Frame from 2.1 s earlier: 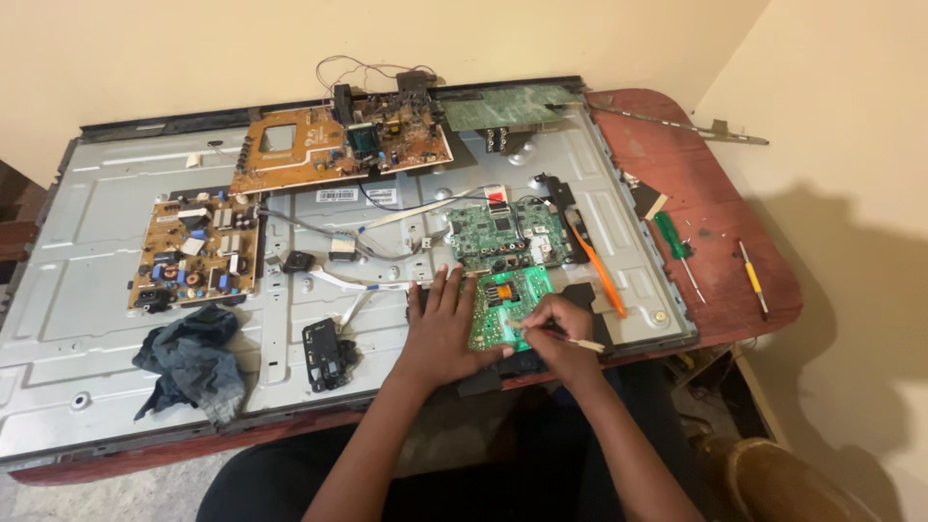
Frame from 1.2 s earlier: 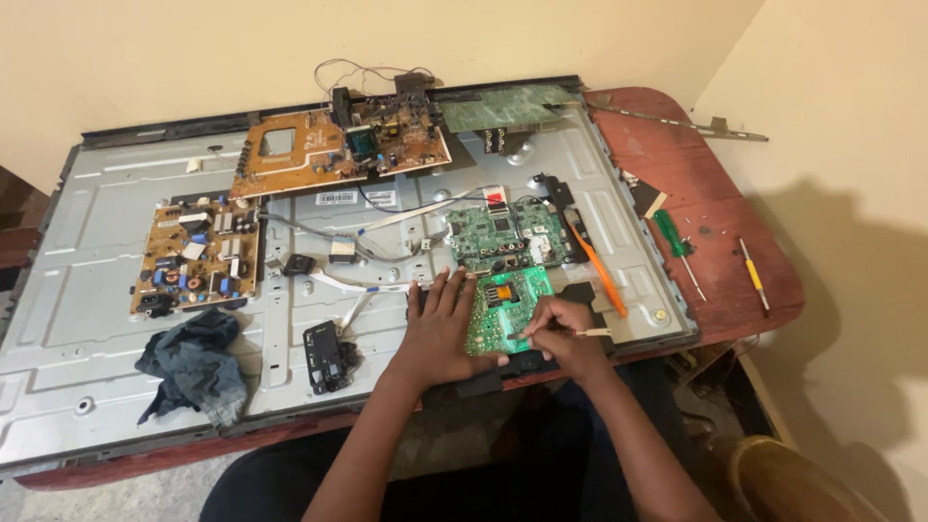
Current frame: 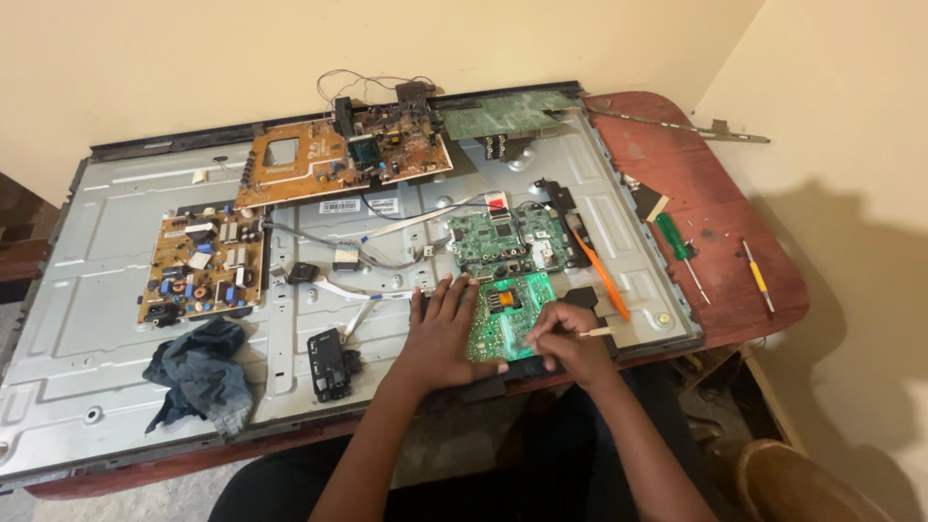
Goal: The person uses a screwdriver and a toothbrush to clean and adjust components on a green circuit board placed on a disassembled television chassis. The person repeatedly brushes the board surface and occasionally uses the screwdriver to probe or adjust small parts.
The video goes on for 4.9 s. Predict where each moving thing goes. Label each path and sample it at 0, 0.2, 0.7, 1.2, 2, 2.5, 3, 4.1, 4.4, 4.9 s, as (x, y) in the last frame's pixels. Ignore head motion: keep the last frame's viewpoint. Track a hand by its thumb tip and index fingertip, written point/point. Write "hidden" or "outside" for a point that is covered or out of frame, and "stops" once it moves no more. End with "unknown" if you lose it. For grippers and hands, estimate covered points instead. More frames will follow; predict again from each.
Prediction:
red and black screwdriver-like pry tool: (566, 335) (568, 335) (573, 316) (564, 320) (597, 372) (584, 375) (580, 366) (586, 372) (580, 368) (549, 395)
right hand: (531, 335)/(541, 336) (530, 338)/(538, 337) (551, 306)/(556, 302) (544, 311)/(549, 306) (567, 354)/(577, 351) (559, 361)/(565, 356) (558, 357)/(565, 347) (553, 364)/(559, 357) (558, 358)/(567, 350) (521, 375)/(530, 369)

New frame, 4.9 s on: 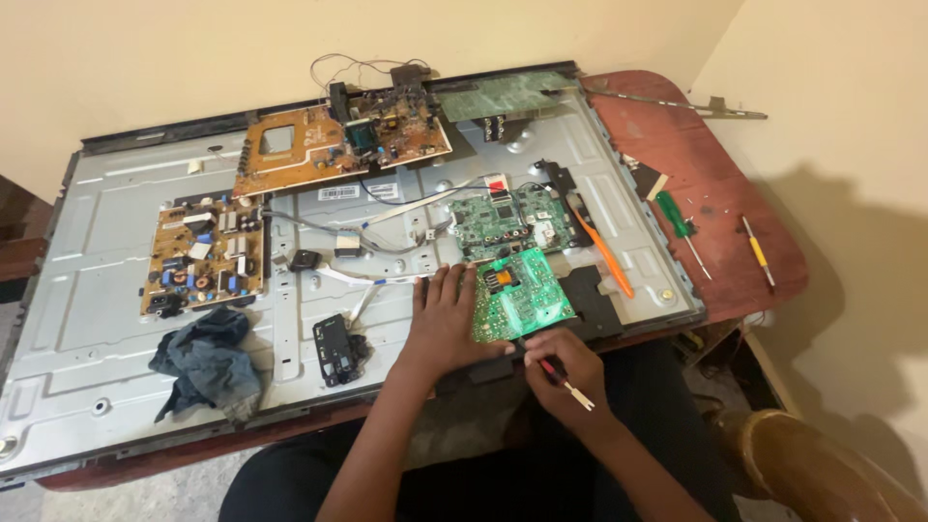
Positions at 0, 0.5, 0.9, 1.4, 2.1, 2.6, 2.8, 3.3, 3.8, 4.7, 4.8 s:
red and black screwdriver-like pry tool: (554, 374) (579, 348) (574, 350) (574, 357) (575, 372) (576, 328) (579, 335) (598, 310) (618, 320) (594, 327) (594, 328)
left hand: (508, 351)/(467, 263) (509, 347)/(481, 265) (506, 350)/(480, 269) (506, 345)/(480, 271) (506, 347)/(480, 272) (509, 346)/(484, 273) (509, 352)/(485, 274) (510, 352)/(483, 267) (510, 349)/(495, 273) stops
right hand: (526, 356)/(535, 349) (591, 325)/(563, 338) (549, 340)/(554, 327) (543, 345)/(548, 331) (551, 358)/(552, 349) (554, 308)/(560, 305) (564, 316)/(567, 313) (583, 320)/(588, 328) (685, 279)/(624, 287) (568, 320)/(574, 315) (568, 320)/(573, 318)

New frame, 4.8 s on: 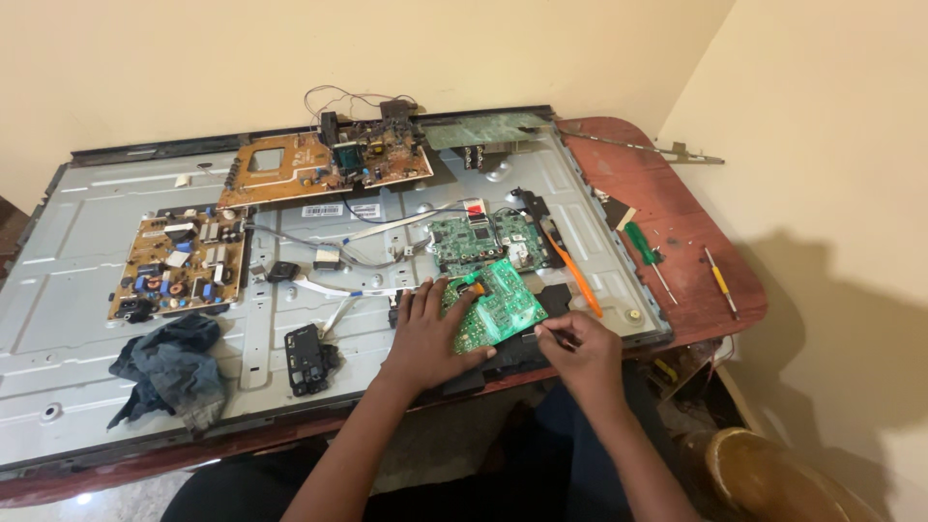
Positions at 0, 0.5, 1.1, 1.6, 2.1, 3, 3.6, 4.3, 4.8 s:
red and black screwdriver-like pry tool: (564, 339) (571, 340) (563, 355) (557, 349) (547, 360) (548, 360) (550, 355) (549, 350) (549, 358)
right hand: (540, 332)/(544, 330) (547, 329)/(555, 325) (535, 358)/(542, 349) (540, 351)/(549, 344) (528, 358)/(533, 347) (530, 357)/(535, 345) (528, 353)/(534, 346) (532, 350)/(539, 344) (532, 345)/(540, 342)

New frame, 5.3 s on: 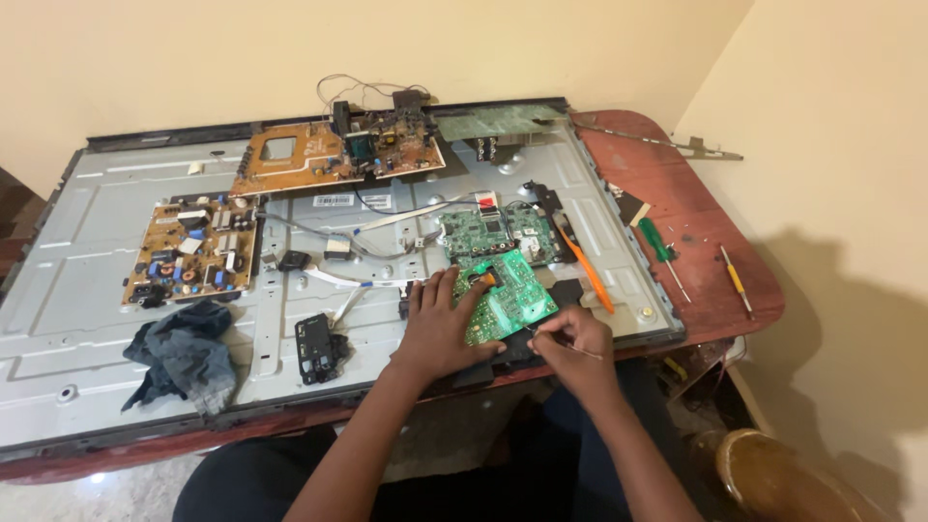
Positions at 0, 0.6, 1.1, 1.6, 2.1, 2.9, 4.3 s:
red and black screwdriver-like pry tool: (564, 342) (561, 336) (547, 343) (546, 343) (538, 344) (559, 334) (515, 350)
left hand: (500, 349)/(485, 279) (497, 347)/(481, 278) (498, 350)/(481, 279) (497, 349)/(479, 280) (495, 348)/(477, 280) (492, 346)/(477, 278) (472, 335)/(481, 308)
right hand: (540, 333)/(545, 329) (535, 332)/(541, 331) (524, 333)/(536, 333) (527, 335)/(536, 329) (524, 335)/(530, 328) (539, 332)/(535, 312) (536, 360)/(516, 331)

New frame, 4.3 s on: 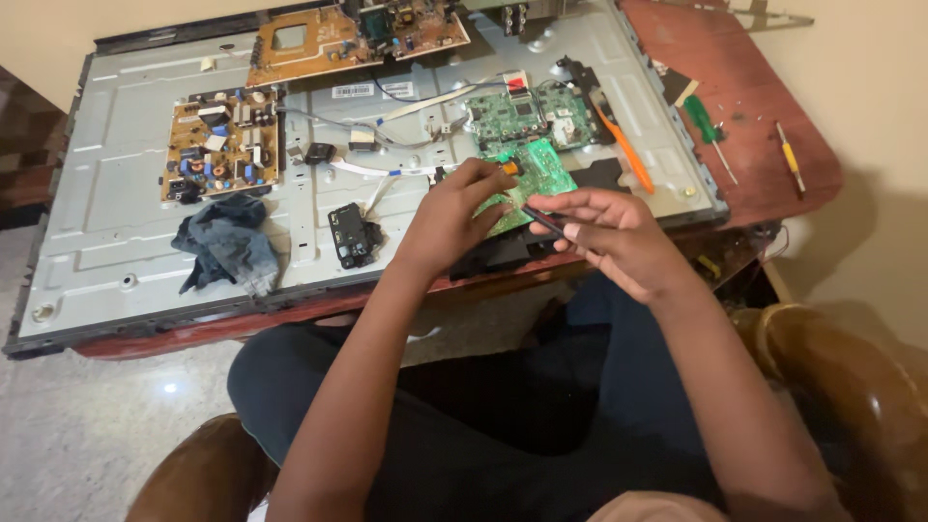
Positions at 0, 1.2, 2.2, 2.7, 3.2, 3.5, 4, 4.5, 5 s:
red and black screwdriver-like pry tool: (547, 222) (536, 220) (537, 202) (539, 199) (537, 190) (550, 178) (532, 145) (510, 143) (496, 157)
left hand: (502, 211)/(510, 181) (505, 166)/(509, 176) (504, 185)/(496, 169) (496, 185)/(483, 158) (495, 179)/(448, 154) (497, 180)/(447, 154) (523, 216)/(481, 157) (523, 235)/(481, 154) (522, 235)/(482, 158)
right hand: (569, 230)/(547, 202) (543, 238)/(529, 195) (517, 200)/(518, 185) (527, 200)/(527, 194) (540, 208)/(531, 199) (534, 204)/(533, 197) (521, 173)/(520, 166) (508, 172)/(510, 167) (514, 176)/(515, 169)

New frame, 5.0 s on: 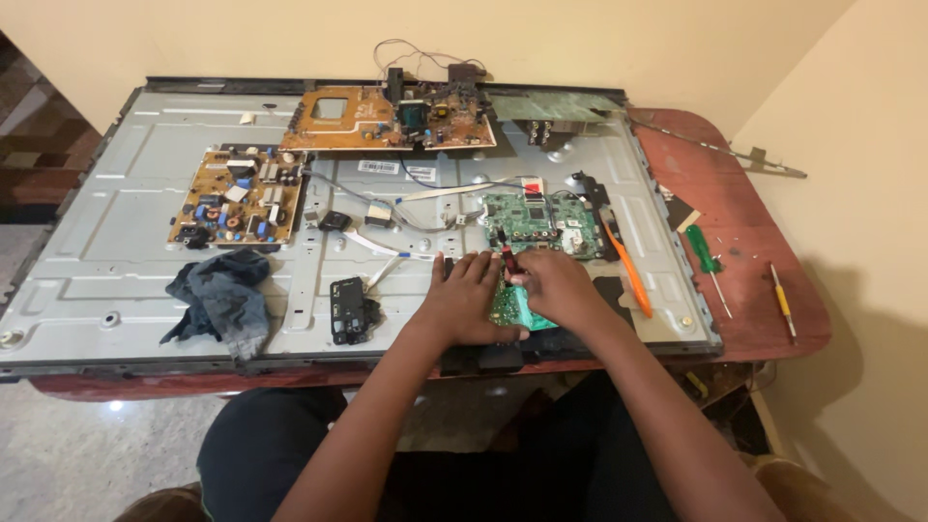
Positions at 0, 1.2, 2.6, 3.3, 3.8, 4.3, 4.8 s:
red and black screwdriver-like pry tool: (509, 260) (530, 339) (572, 365) (593, 389) (608, 361) (572, 379) (571, 381)
left hand: (522, 339)/(494, 256) (524, 337)/(493, 252) (510, 374)/(513, 277) (530, 353)/(517, 273) stops
right hand: (523, 280)/(525, 274) (533, 332)/(528, 328) (554, 349)/(574, 324) (569, 351)/(561, 334) (575, 338)/(581, 335) (549, 362)/(556, 349) (550, 364)/(556, 349)

